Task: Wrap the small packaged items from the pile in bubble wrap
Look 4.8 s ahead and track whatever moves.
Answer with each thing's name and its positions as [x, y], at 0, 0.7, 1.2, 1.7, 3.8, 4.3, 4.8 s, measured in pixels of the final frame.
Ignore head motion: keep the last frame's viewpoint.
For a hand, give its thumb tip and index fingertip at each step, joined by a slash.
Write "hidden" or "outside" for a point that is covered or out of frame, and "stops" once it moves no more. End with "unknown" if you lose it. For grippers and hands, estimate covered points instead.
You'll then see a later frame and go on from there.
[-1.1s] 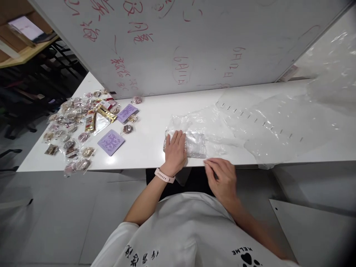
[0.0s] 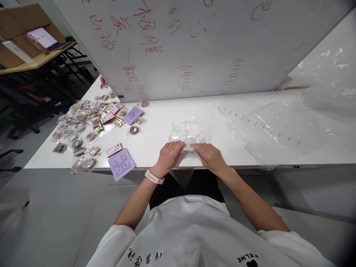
silver packet in bubble wrap: [189, 147] [186, 144] [191, 144] [216, 154] hidden hidden hidden
small clear bubble wrap sheet: [275, 136] [275, 136] [275, 136] [275, 136] [275, 136] [275, 136] [241, 135]
clear wrap strip with black marks: [259, 125] [259, 125] [259, 125] [259, 125] [259, 125] [259, 125] [238, 126]
large crumpled bubble wrap sheet: [329, 85] [329, 85] [329, 85] [329, 85] outside outside outside
left hand: [184, 151]/[186, 146] [184, 133]/[179, 126] [192, 138]/[189, 136] [208, 154]/[206, 146] unknown
right hand: [199, 151]/[190, 147] [189, 156]/[188, 138] [197, 146]/[190, 136] [225, 156]/[217, 158] [304, 88]/[333, 83] outside [314, 133]/[309, 130]

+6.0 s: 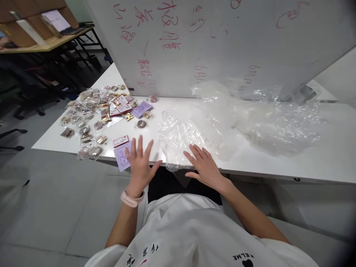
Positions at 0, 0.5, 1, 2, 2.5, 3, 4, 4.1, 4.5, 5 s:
purple patterned square: [123, 156] [143, 148] [145, 140] stops
red and white packet: [121, 141] [121, 141] [118, 135] [186, 145] [187, 146] [190, 154] [187, 154] [188, 154] [186, 158] [185, 155]
small clear bubble wrap sheet: [181, 142] [181, 143] [180, 137] [180, 137] [186, 151] [192, 153] [192, 145] [192, 145] [194, 143] [195, 143]
left hand: [160, 157]/[154, 141] [152, 156]/[152, 143] [121, 135]/[119, 130] [183, 149]/[189, 139] [182, 149]/[186, 141] [187, 159]/[191, 150] [182, 152]/[188, 145] [186, 158]/[190, 149] [185, 161]/[179, 160] [184, 149]/[175, 153]
right hand: [187, 169]/[183, 152] [190, 162]/[182, 154] [184, 157]/[178, 149] [194, 163]/[185, 161] [197, 164]/[192, 166] [199, 168]/[194, 165] [188, 160]/[185, 147] [189, 159]/[185, 148] [188, 160]/[191, 158] [196, 153]/[196, 151]

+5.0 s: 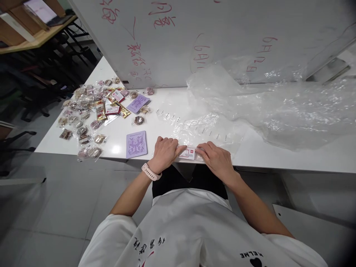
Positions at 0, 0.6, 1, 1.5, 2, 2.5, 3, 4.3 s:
red and white packet: [187, 153] [184, 153] [184, 156] [183, 157] [181, 163] [186, 160] [186, 162] [188, 162]
small clear bubble wrap sheet: [197, 138] [194, 140] [191, 142] [191, 143] [193, 143] [202, 145] [200, 144] [203, 144]
left hand: [186, 146]/[176, 150] [169, 166]/[170, 162] [166, 158]/[161, 155] [154, 161]/[156, 166] [174, 163]/[170, 156] [193, 168]/[185, 148] [179, 164]/[185, 149] [181, 162]/[189, 148]
right hand: [199, 149]/[199, 147] [189, 158]/[183, 152] [190, 161]/[184, 156] [189, 162]/[183, 157] [190, 167]/[182, 164] [210, 170]/[207, 166] [200, 172]/[202, 162] [258, 144]/[249, 149]

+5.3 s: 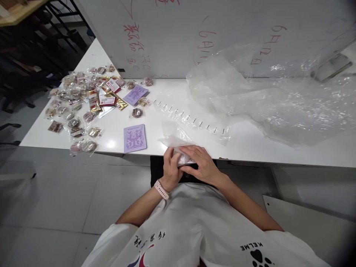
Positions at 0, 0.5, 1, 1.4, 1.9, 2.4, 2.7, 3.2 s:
red and white packet: [185, 157] [188, 158] [189, 155] [189, 151] [185, 138] [183, 149] [179, 145] [190, 149]
small clear bubble wrap sheet: [182, 147] [183, 148] [180, 140] [184, 141] [185, 138] [183, 148] [179, 144] [187, 148]
left hand: [185, 163]/[182, 155] [181, 161]/[188, 158] [182, 158]/[188, 157] [184, 155]/[186, 149] [181, 133]/[179, 128] [183, 153]/[183, 142] [170, 151]/[164, 141] [194, 149]/[190, 146]
right hand: [181, 167]/[178, 151] [204, 129]/[193, 128] [179, 123]/[185, 121] [188, 135]/[185, 130] [188, 133]/[185, 131] [187, 156]/[182, 144] [186, 147]/[185, 140] [196, 153]/[193, 151]

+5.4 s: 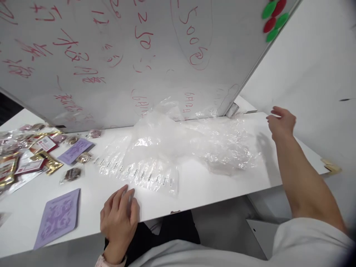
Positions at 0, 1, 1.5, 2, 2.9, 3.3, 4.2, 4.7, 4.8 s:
clear wrap strip with black marks: [135, 173] [118, 197] [123, 188] [118, 190] [118, 190] [121, 193] [122, 187] stops
large crumpled bubble wrap sheet: [197, 139] [197, 139] [197, 139] [197, 139] [198, 151] [193, 154] stops
red and white packet stack: [29, 165] [29, 165] [29, 168] [46, 147] [128, 186] [128, 194] [128, 194] [129, 212] [130, 212]
left hand: [132, 198]/[133, 189] [126, 214]/[127, 194] [27, 176]/[34, 163] [43, 146]/[23, 144] [127, 190]/[126, 177] [120, 243]/[117, 209] [108, 199]/[107, 205] [133, 227]/[135, 208] [133, 224]/[133, 204]

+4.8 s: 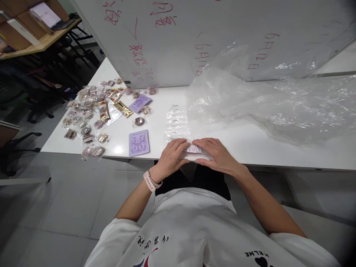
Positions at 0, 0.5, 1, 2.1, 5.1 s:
clear wrap strip with black marks: [180, 132] [179, 134] [179, 131] [187, 141] hidden
large crumpled bubble wrap sheet: [271, 104] [271, 104] [271, 104] [271, 104] [236, 115]
left hand: [191, 159]/[192, 145] [188, 151]/[184, 149] [191, 146]/[189, 140] [185, 148]/[183, 144] [140, 143]/[155, 131]
right hand: [196, 156]/[191, 143] [198, 146]/[196, 147] [196, 135]/[195, 137] [196, 147]/[194, 145] [221, 153]/[210, 155]

